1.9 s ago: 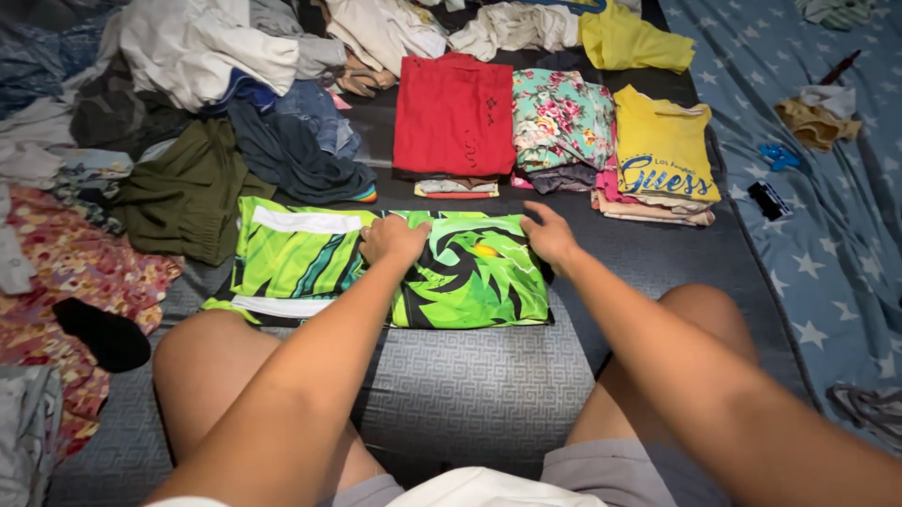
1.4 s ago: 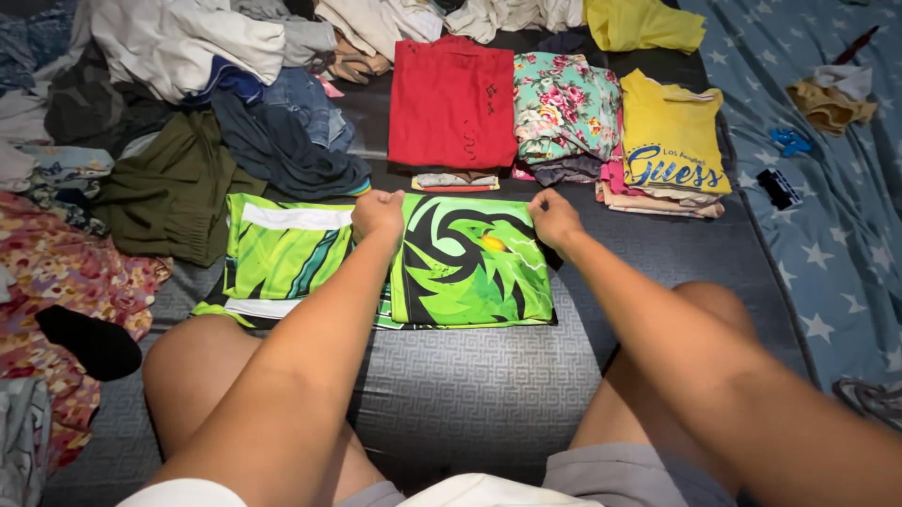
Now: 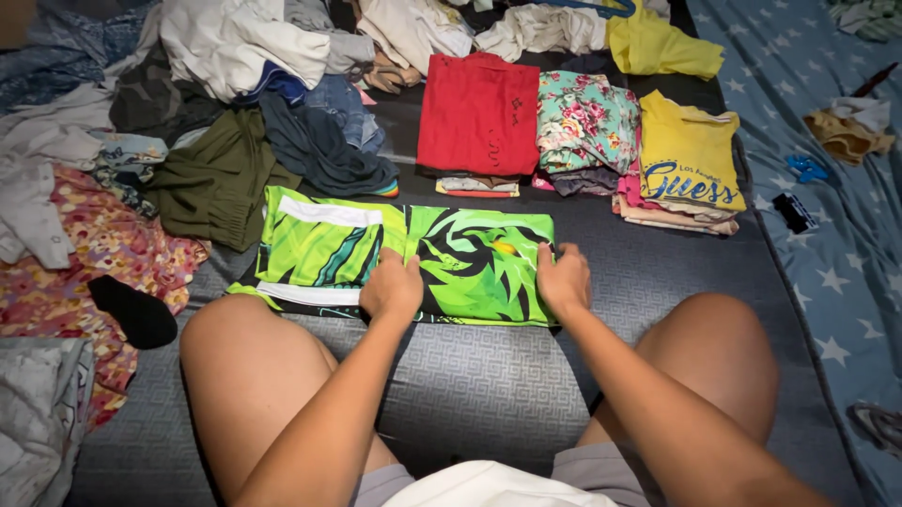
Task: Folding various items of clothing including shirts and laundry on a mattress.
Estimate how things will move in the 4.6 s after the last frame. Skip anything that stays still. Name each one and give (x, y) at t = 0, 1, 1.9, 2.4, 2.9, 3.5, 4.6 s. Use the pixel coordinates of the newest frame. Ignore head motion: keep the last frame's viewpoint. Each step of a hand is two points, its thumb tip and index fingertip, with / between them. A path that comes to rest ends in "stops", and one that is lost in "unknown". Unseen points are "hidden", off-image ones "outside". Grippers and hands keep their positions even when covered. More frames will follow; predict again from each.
green and black team jersey: (406, 265) (412, 266) (459, 262) (444, 272) (451, 273) (419, 198) (422, 266)
left hand: (417, 259)/(395, 266) (485, 274)/(448, 245) (378, 201)/(423, 224) (399, 247)/(404, 239) (442, 279)/(425, 250) (342, 198)/(380, 188) (370, 281)/(353, 277)
right hand: (543, 244)/(563, 246) (556, 250)/(564, 259) (420, 207)/(430, 204) (449, 265)/(467, 232) (503, 270)/(512, 272) (416, 262)/(392, 243) (483, 283)/(499, 278)

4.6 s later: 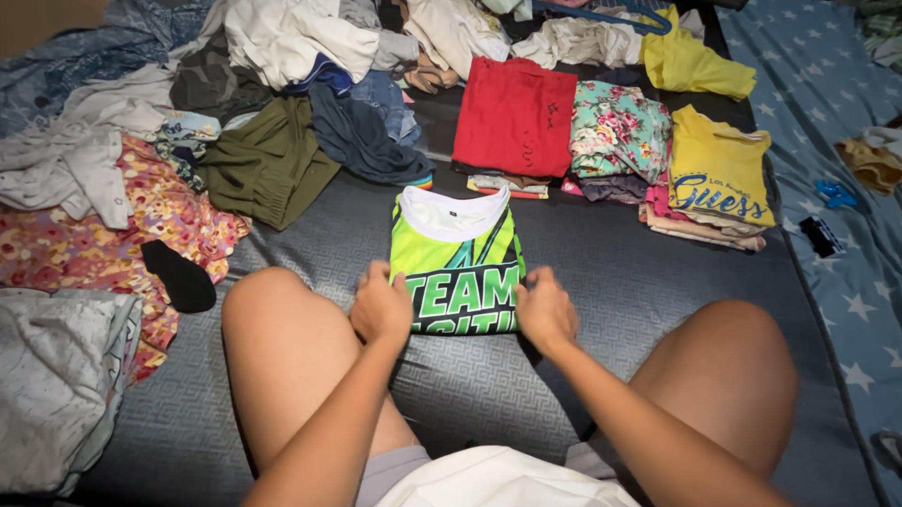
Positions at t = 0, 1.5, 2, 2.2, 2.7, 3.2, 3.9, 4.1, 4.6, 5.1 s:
green and black team jersey: (457, 265) (459, 267) (419, 264) (361, 250) (108, 307) outside outside outside outside outside
left hand: (406, 275)/(389, 270) (426, 283)/(410, 274) (369, 263)/(370, 248) (289, 262)/(287, 237) outside outside unknown
right hand: (516, 285)/(531, 282) (492, 260)/(515, 257) (444, 245)/(432, 249) (380, 233)/(365, 226) (58, 297)/(24, 271) outside outside outside unknown

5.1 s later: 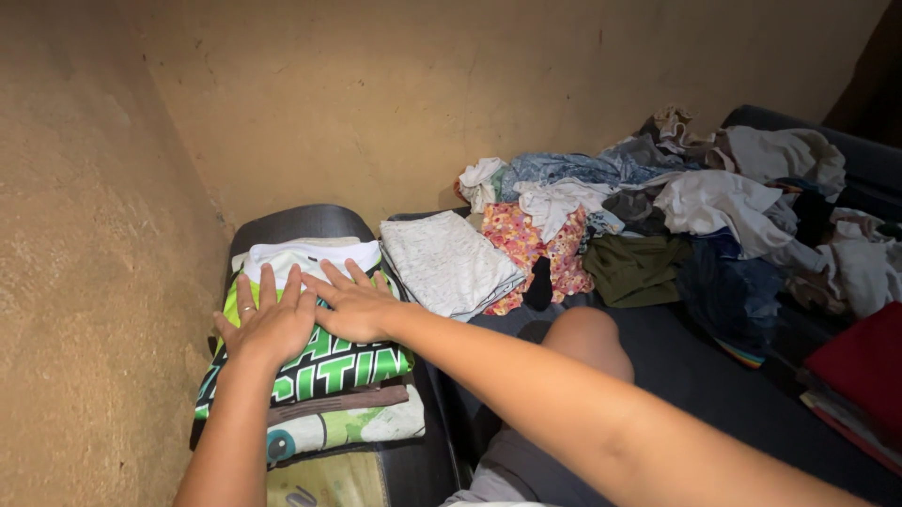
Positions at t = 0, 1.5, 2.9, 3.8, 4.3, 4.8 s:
small white patterned garment: (550, 204) (544, 232) (825, 495) outside outside outside
left hand: (307, 291)/(292, 266) (559, 246)/(554, 228) (844, 452)/(842, 453) outside (823, 434)/(823, 437) (822, 449)/(848, 441)
right hand: (307, 309)/(303, 272) (660, 284)/(659, 276) outside outside outside outside

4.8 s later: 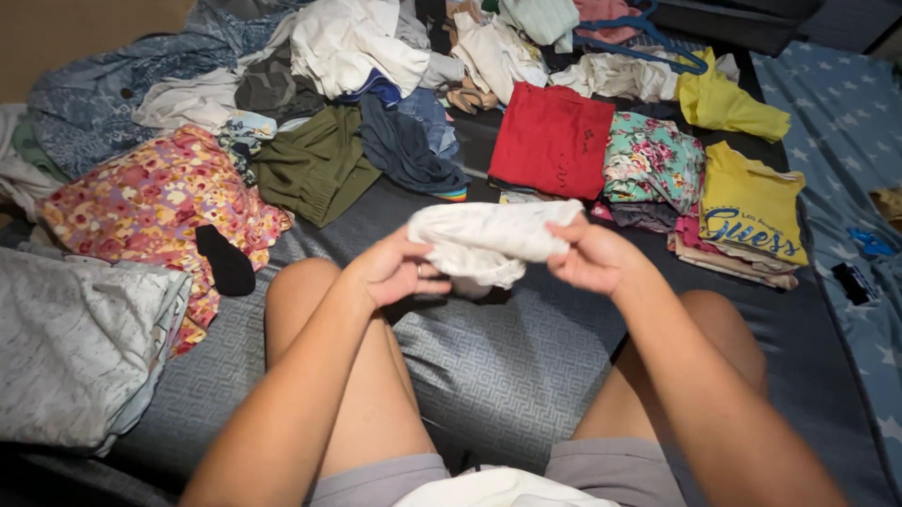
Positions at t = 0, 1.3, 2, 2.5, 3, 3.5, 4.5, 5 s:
small white patterned garment: (490, 242) (468, 244) (439, 238) (462, 196) (486, 304) (493, 302) (490, 288) (521, 158)
left hand: (431, 245)/(443, 222) (431, 208)/(455, 206) (425, 209)/(418, 150) (393, 156)/(392, 119) (410, 332)/(428, 332) (474, 258)/(452, 261) (463, 239)/(482, 206) (468, 158)/(484, 121)
right hand: (551, 221)/(546, 210) (510, 230)/(489, 236) (467, 267)/(481, 237) (571, 147)/(570, 134) (548, 335)/(557, 346) (517, 244)/(508, 250) (509, 248)/(488, 255) (607, 145)/(605, 147)

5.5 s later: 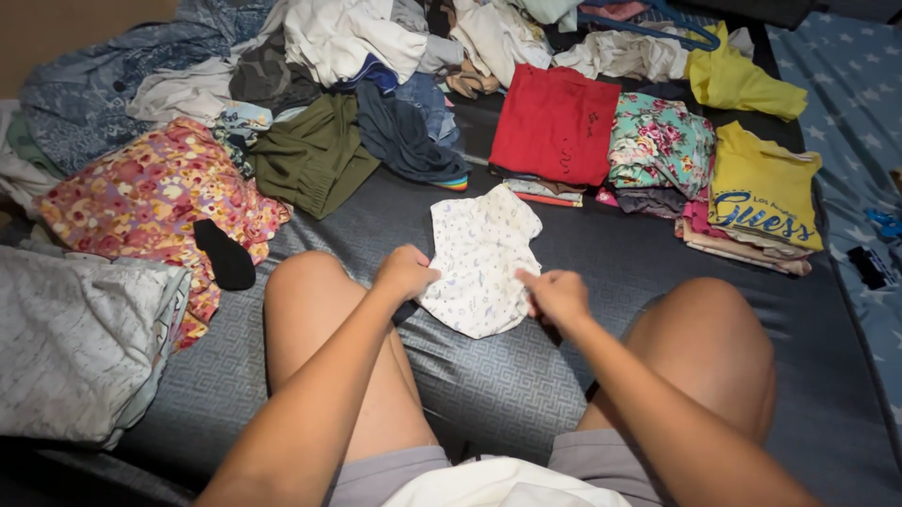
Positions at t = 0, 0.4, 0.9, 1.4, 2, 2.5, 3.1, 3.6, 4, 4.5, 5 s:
small white patterned garment: (479, 262) (483, 260) (474, 278) (472, 289) (496, 176) (494, 267) (505, 229) (508, 248) (522, 252) (480, 245) (475, 268)
left hand: (440, 273)/(426, 266) (434, 271)/(425, 268) (409, 293)/(405, 278) (453, 251)/(437, 254) (441, 124)/(448, 137) (440, 284)/(431, 281) (459, 200)/(445, 197) (476, 249)/(445, 233) (486, 226)/(469, 223) (451, 226)/(440, 234) (456, 258)/(442, 262)
right hand: (522, 270)/(528, 289) (554, 259)/(539, 263) (544, 322)/(533, 293) (519, 241)/(519, 256) (563, 136)/(584, 118) (537, 305)/(549, 289) (567, 222)/(575, 223) (535, 260)/(557, 261) (567, 255)/(569, 251) (486, 232)/(493, 204) (464, 288)/(472, 252)

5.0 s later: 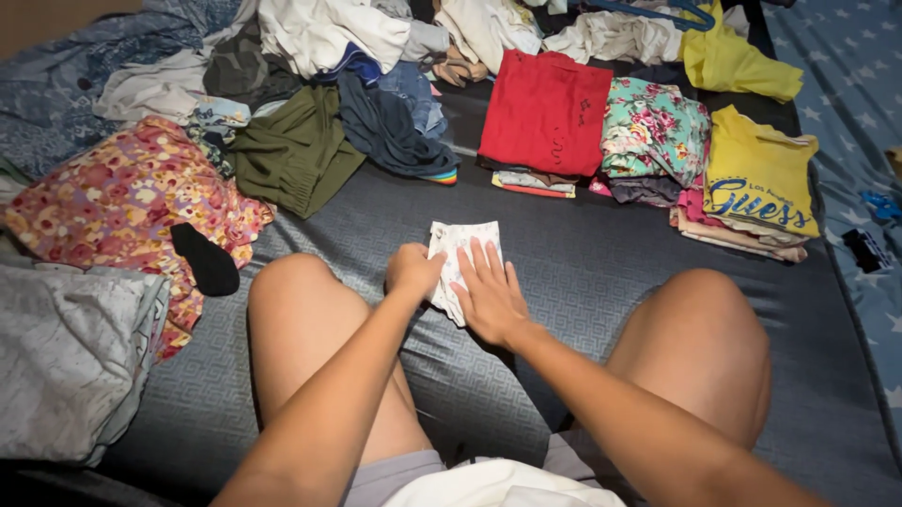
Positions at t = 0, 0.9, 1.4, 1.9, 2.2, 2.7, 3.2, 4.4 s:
small white patterned garment: (462, 268) (488, 191) (456, 50) (461, 85) (471, 99) (460, 82) (424, 95) (424, 95)
navy garment with rainbow cuff: (393, 132) (393, 132) (374, 3) (352, 25) (346, 36) (338, 42) (267, 64) (267, 64)
pink and orange floral garment: (138, 201) (138, 201) (138, 201) (138, 201) (138, 201) (138, 201) (125, 213) (283, 141)
left hand: (444, 254)/(429, 259) (436, 180)/(431, 173) (462, 136)/(465, 80) (410, 126)/(419, 105) (402, 125)/(415, 109) (402, 154)/(413, 130) (187, 172)/(176, 157) (274, 153)/(274, 130)
right hand: (452, 287)/(460, 249) (503, 195)/(499, 175) (478, 51)/(472, 33) (482, 86)/(503, 70) (486, 105)/(509, 83) (439, 121)/(450, 98) (286, 174)/(282, 150) (345, 87)/(291, 91)

